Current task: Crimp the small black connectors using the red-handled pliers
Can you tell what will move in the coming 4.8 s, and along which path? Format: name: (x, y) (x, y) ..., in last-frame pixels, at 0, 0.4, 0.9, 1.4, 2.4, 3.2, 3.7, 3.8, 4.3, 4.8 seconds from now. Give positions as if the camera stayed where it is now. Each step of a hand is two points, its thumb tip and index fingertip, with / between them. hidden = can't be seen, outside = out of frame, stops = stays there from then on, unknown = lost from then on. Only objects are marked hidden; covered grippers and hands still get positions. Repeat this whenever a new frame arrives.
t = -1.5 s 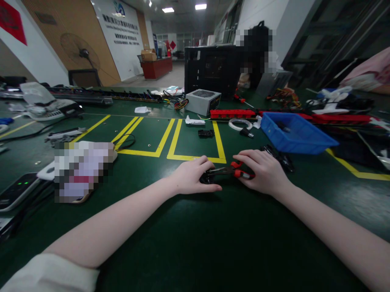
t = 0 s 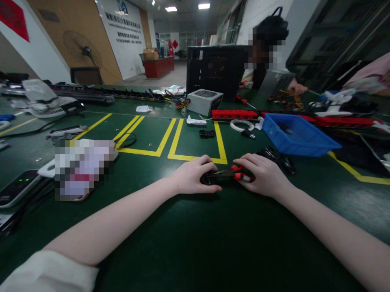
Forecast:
small black connector: (208, 178) (208, 178) (208, 178) (207, 177) (212, 179) (208, 178) (203, 176) (203, 175) (198, 167) (202, 171)
left hand: (220, 190)/(217, 174) (222, 189)/(214, 177) (223, 190)/(214, 177) (223, 186)/(214, 176) (222, 193)/(220, 176) (219, 190)/(220, 175) (213, 184)/(211, 174) (213, 183)/(211, 175) (205, 170)/(207, 167) (208, 177)/(208, 175)
right hand: (238, 175)/(234, 163) (231, 181)/(235, 164) (233, 178)/(237, 162) (234, 177)/(236, 159) (231, 178)/(245, 139) (232, 184)/(229, 157) (232, 184)/(231, 164) (232, 183)/(233, 166) (233, 178)/(237, 161) (233, 180)/(236, 161)

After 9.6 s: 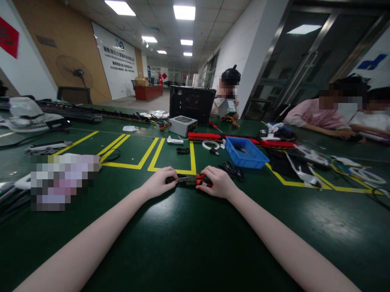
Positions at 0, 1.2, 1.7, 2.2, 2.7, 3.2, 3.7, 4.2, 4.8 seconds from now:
left hand: (177, 182)/(177, 182) (175, 184)/(176, 181) (175, 185)/(175, 182) (174, 183)/(174, 185) (173, 185)/(173, 187) (172, 185)/(172, 187) (172, 181)/(173, 183) (175, 175)/(175, 178) (175, 177)/(176, 174)
right hand: (197, 187)/(200, 177) (197, 186)/(200, 172) (200, 186)/(202, 173) (201, 190)/(200, 176) (201, 191)/(200, 177) (201, 190)/(200, 176) (202, 187)/(200, 171) (199, 185)/(198, 168) (199, 186)/(200, 172)

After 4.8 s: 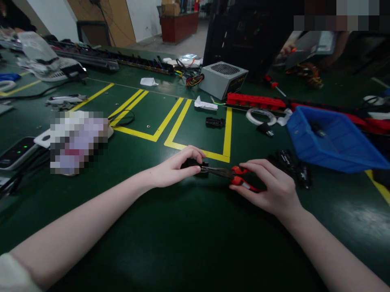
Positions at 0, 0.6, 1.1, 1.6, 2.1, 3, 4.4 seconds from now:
small black connector: (198, 167) (199, 172) (199, 174) (198, 175) (199, 176) (208, 176) (205, 182)
left hand: (199, 169)/(201, 164) (196, 181)/(199, 172) (199, 184)/(201, 178) (199, 183)/(200, 179) (198, 183)/(201, 178) (201, 180)/(203, 178) (200, 184)/(199, 178)
right hand: (233, 185)/(240, 167) (233, 188)/(239, 171) (230, 191)/(235, 174) (232, 190)/(235, 172) (233, 188)/(236, 170) (235, 186)/(238, 164) (243, 183)/(241, 166)

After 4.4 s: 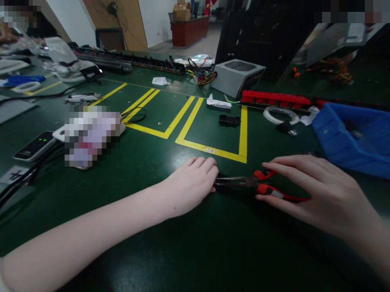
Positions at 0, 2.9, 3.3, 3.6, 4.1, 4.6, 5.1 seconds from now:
small black connector: (219, 183) (224, 175) (212, 153) (215, 163) (215, 167) (218, 165) (225, 167)
left hand: (214, 185)/(213, 179) (225, 173)/(223, 178) (210, 149)/(211, 154) (212, 164)/(215, 163) (207, 169)/(208, 168) (213, 173)/(211, 172) (216, 175)/(214, 174)

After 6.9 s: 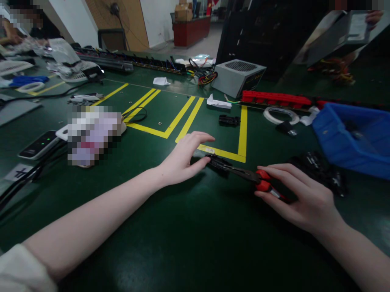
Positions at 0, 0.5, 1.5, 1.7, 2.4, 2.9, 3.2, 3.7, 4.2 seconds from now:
red-handled needle-nose pliers: (258, 179) (255, 179) (252, 183) (250, 184) (253, 185) (255, 183) (259, 181) (259, 182) (254, 180)
small black connector: (219, 165) (218, 170) (220, 173) (220, 173) (222, 170) (223, 175) (224, 173) (223, 170) (221, 170)
left hand: (210, 160)/(218, 144) (212, 172)/(224, 161) (218, 184)/(218, 174) (218, 184)/(218, 175) (218, 178)/(231, 173) (219, 177)/(231, 170) (217, 173)/(228, 167) (216, 172)/(227, 165) (215, 171)/(223, 163)
right hand: (259, 190)/(257, 170) (257, 189)/(255, 169) (255, 194)/(250, 174) (254, 196)/(250, 175) (256, 195)/(251, 176) (257, 193)/(252, 174) (261, 190)/(257, 173) (260, 192)/(258, 177) (257, 189)/(257, 174)

